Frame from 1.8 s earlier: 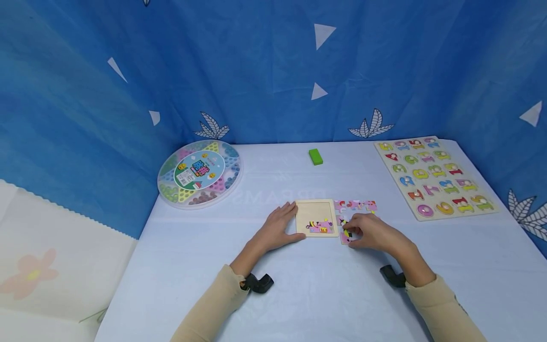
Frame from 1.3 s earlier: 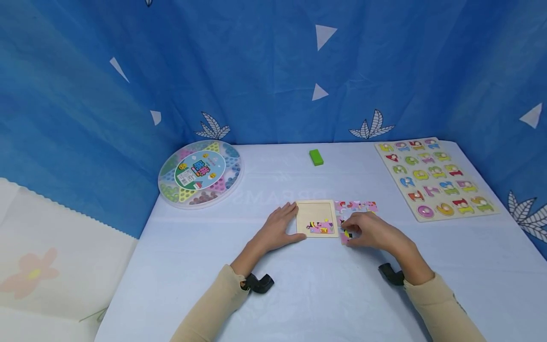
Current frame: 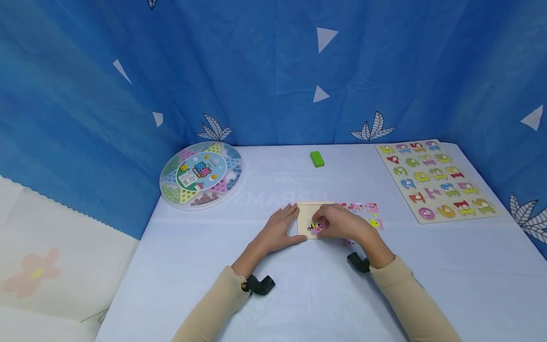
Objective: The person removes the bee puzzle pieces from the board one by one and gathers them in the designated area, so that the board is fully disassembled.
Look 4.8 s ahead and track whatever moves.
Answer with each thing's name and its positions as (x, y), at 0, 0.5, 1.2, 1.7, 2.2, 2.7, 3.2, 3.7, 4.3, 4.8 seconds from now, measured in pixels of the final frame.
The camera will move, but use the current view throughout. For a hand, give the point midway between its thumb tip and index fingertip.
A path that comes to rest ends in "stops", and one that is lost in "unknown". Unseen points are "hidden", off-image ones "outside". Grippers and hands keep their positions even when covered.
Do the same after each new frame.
pink puzzle piece with bee stripes: (315, 229) (316, 228) (316, 230) (316, 230) (316, 230) (316, 230) (316, 231) (319, 229) (331, 231) (346, 234)
right hand: (315, 232) (315, 233) (316, 235) (317, 235) (317, 236) (317, 235) (316, 235) (318, 233) (330, 236) (343, 238)

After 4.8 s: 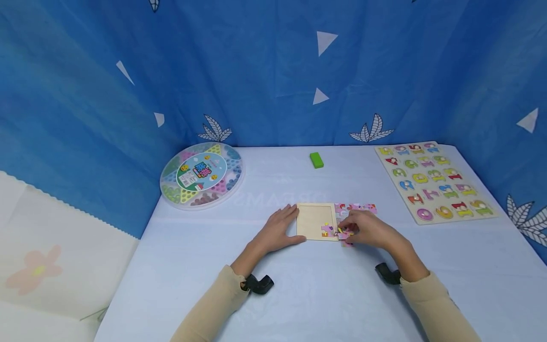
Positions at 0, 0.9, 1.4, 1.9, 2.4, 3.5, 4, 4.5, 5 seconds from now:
pink puzzle piece with bee stripes: (344, 234) (362, 238) (362, 239) (361, 240) (361, 241) hidden hidden hidden hidden
right hand: (341, 238) (361, 244) (364, 246) (363, 245) (363, 246) (337, 233) (326, 233) stops

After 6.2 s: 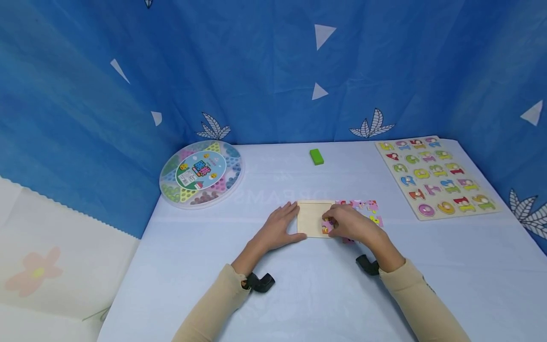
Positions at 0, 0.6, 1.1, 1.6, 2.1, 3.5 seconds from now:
pink corner puzzle piece with yellow patch: (327, 227) (331, 226) (344, 228) (359, 230) (371, 232) (382, 236)
right hand: (325, 230) (330, 229) (343, 232) (357, 235) (369, 236) (382, 241)

